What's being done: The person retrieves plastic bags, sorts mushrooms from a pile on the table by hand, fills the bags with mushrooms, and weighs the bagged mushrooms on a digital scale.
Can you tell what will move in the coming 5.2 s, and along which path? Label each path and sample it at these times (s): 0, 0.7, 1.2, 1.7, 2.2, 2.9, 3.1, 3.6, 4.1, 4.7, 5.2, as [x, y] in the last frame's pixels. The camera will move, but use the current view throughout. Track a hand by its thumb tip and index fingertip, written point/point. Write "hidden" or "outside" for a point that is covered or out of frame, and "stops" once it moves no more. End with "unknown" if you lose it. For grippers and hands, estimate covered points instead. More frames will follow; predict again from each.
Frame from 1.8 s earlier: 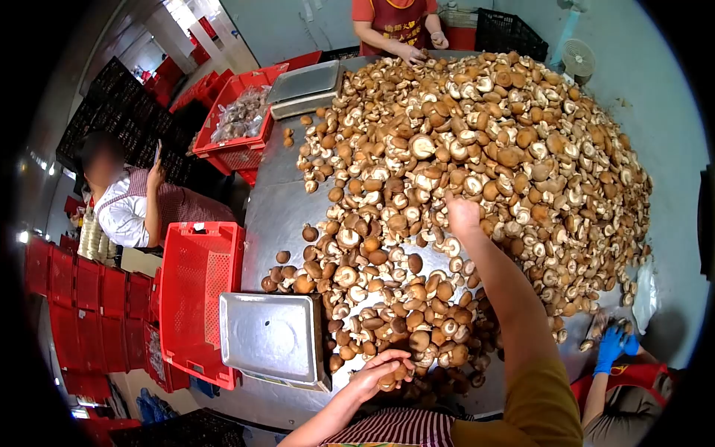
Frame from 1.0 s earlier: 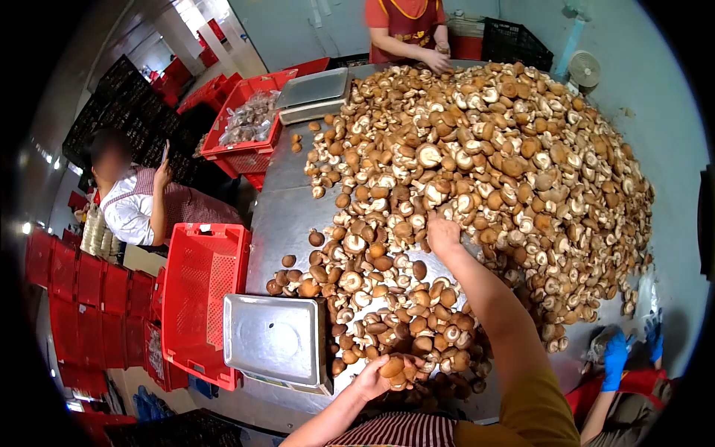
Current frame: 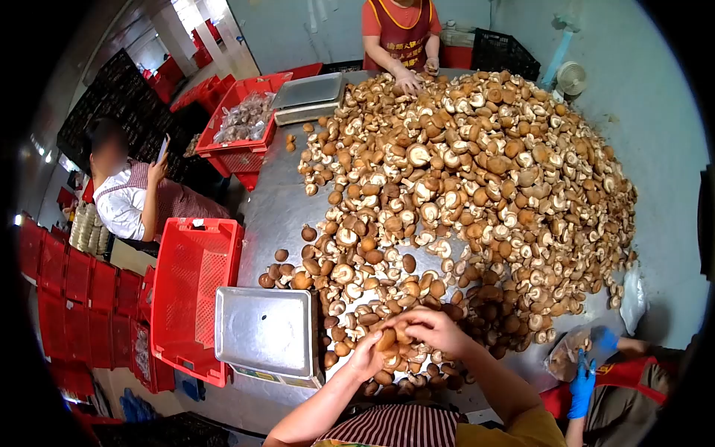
handful of shiitake mushrooms: [392, 340] [360, 346] [353, 342] [361, 340] [346, 353] [354, 353] [358, 356] [372, 365] [381, 343] [377, 350] [437, 403]
left hand: [379, 330]/[401, 321] [343, 342]/[366, 332] [337, 330]/[363, 321] [345, 326]/[371, 319] [326, 340]/[356, 331] [335, 338]/[365, 329] [339, 342]/[369, 338] [359, 343]/[382, 354] [374, 327]/[389, 322] [366, 334]/[380, 327] [442, 409]/[447, 387]
right hand: [409, 326]/[401, 320] [430, 268]/[430, 261] [404, 244]/[406, 234] [383, 282]/[382, 259] [430, 194]/[437, 176] [417, 257]/[413, 258] [435, 213]/[435, 203] [415, 218]/[420, 205] [393, 286]/[390, 278] [415, 285]/[415, 279] [454, 383]/[428, 382]

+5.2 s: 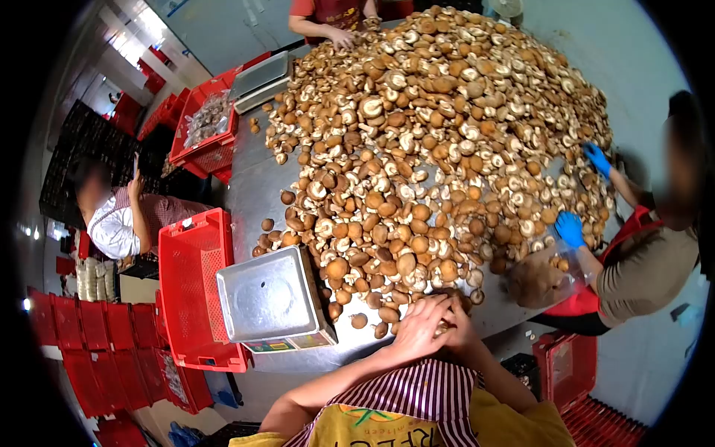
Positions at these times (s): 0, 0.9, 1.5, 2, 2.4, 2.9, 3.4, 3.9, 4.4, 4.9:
handful of shiitake mushrooms: hidden hidden hidden hidden [396, 355] [395, 350] [396, 350] [398, 331] [402, 333] [408, 337]
left hand: [450, 329]/[448, 302] [453, 321]/[469, 302] [367, 290]/[371, 283] [390, 325]/[398, 322] [399, 339]/[407, 349] [391, 332]/[409, 339] [394, 334]/[411, 333] [397, 324]/[406, 319] [396, 323]/[410, 316] [399, 325]/[418, 327]
right hand: [456, 301]/[430, 306] [537, 428]/[531, 428] [459, 309]/[461, 302] [415, 307]/[426, 302] [432, 305]/[437, 294] [421, 317]/[420, 311] [444, 283]/[444, 278] [422, 299]/[424, 281] [438, 274]/[428, 265] [412, 255]/[421, 230]

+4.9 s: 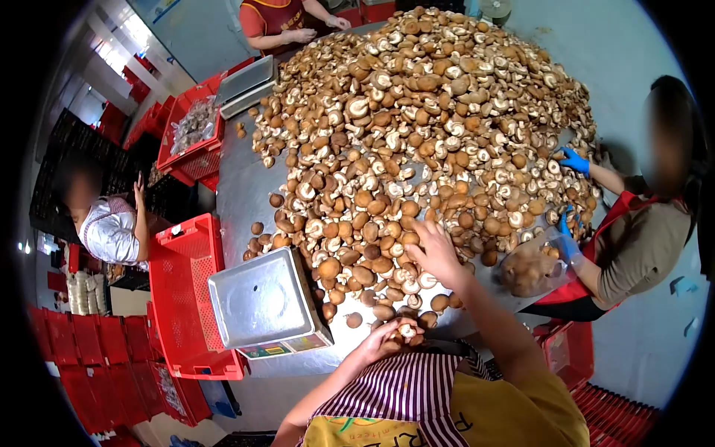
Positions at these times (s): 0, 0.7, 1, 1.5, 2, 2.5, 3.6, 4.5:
handful of shiitake mushrooms: [406, 332] [390, 328] [395, 323] [400, 328] [397, 330] [398, 330] [395, 330] [392, 317]
left hand: [395, 321]/[414, 322] [383, 310]/[402, 309] [384, 300]/[409, 302] [396, 311]/[416, 310] [394, 313]/[412, 309] [393, 313]/[412, 311] [384, 310]/[408, 311] [378, 301]/[385, 284]
right hand: [404, 250]/[412, 225] [432, 214]/[426, 209] [426, 223]/[425, 217] [416, 227]/[417, 212] [417, 232]/[412, 228] [412, 248]/[410, 237] [413, 248]/[410, 238] [417, 304]/[396, 317]

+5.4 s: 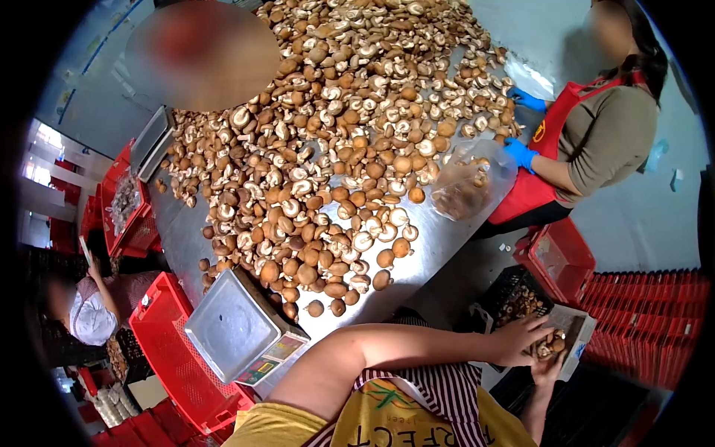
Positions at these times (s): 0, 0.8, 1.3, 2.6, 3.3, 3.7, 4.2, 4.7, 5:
handful of shiitake mushrooms: hidden hidden [388, 238] [333, 289] [325, 256] [324, 261] [335, 271] stops
left hand: [524, 358]/[543, 325] [360, 265]/[360, 246] [360, 247]/[379, 244] [331, 278]/[335, 264] [297, 236]/[319, 228] [314, 246]/[327, 238] [327, 261]/[338, 251] [325, 263]/[336, 252] [325, 257]/[336, 246]
right hand: [563, 348]/[549, 338] [399, 220]/[401, 206] [389, 234]/[378, 229] [322, 209]/[317, 197] [316, 193]/[311, 194] [305, 129]/[296, 113] [327, 186]/[325, 184] [268, 189]/[262, 174] [290, 191]/[278, 191]

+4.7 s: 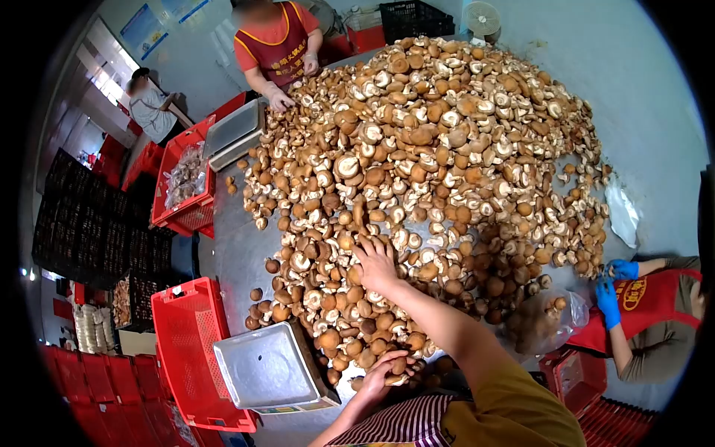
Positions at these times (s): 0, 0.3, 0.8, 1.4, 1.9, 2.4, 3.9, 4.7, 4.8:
handful of shiitake mushrooms: [399, 371] [401, 370] [392, 361] [387, 358] [394, 363] [395, 366] [382, 366] stops
left hand: [393, 362]/[405, 353] [396, 360]/[409, 351] [375, 344]/[400, 337] [370, 339]/[397, 334] [381, 343]/[404, 338] [380, 348]/[402, 342] [374, 351]/[391, 335] [367, 357]/[381, 338] [373, 356]/[387, 339]
right hand: [359, 266]/[356, 245] [384, 281]/[370, 275] [400, 252]/[395, 248] [407, 239]/[400, 230] [412, 275]/[406, 261] [424, 265]/[426, 250] [369, 258]/[376, 249] [325, 259]/[330, 245] [327, 288]/[327, 270]

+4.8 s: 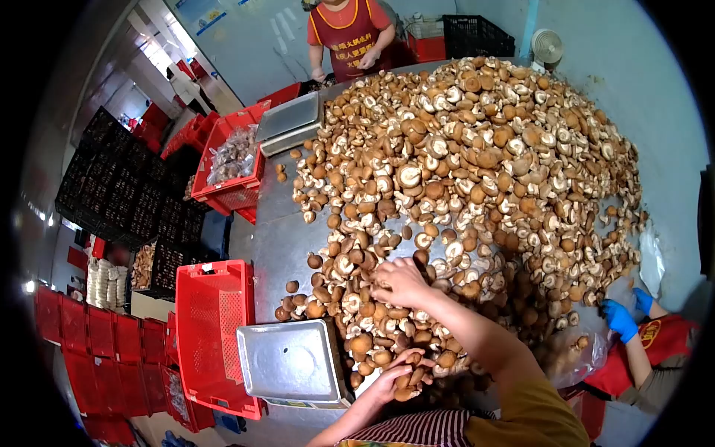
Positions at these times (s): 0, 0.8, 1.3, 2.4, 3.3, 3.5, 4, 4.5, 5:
handful of shiitake mushrooms: [410, 380] [410, 385] [408, 383] [409, 367] [416, 363] [419, 365] [411, 368] [433, 390] outside
left hand: [409, 368]/[423, 352] [405, 374]/[426, 373] [406, 373]/[422, 368] [407, 351]/[423, 341] [415, 345]/[430, 338] [417, 347]/[432, 339] [406, 351]/[422, 342] [423, 372]/[439, 374] outside
right hand: [374, 294]/[375, 276] [423, 228]/[427, 209] [417, 211]/[419, 194] [427, 276]/[423, 275] [464, 227]/[452, 229] [440, 221]/[436, 223] [413, 210]/[421, 209] [443, 378]/[442, 369] outside

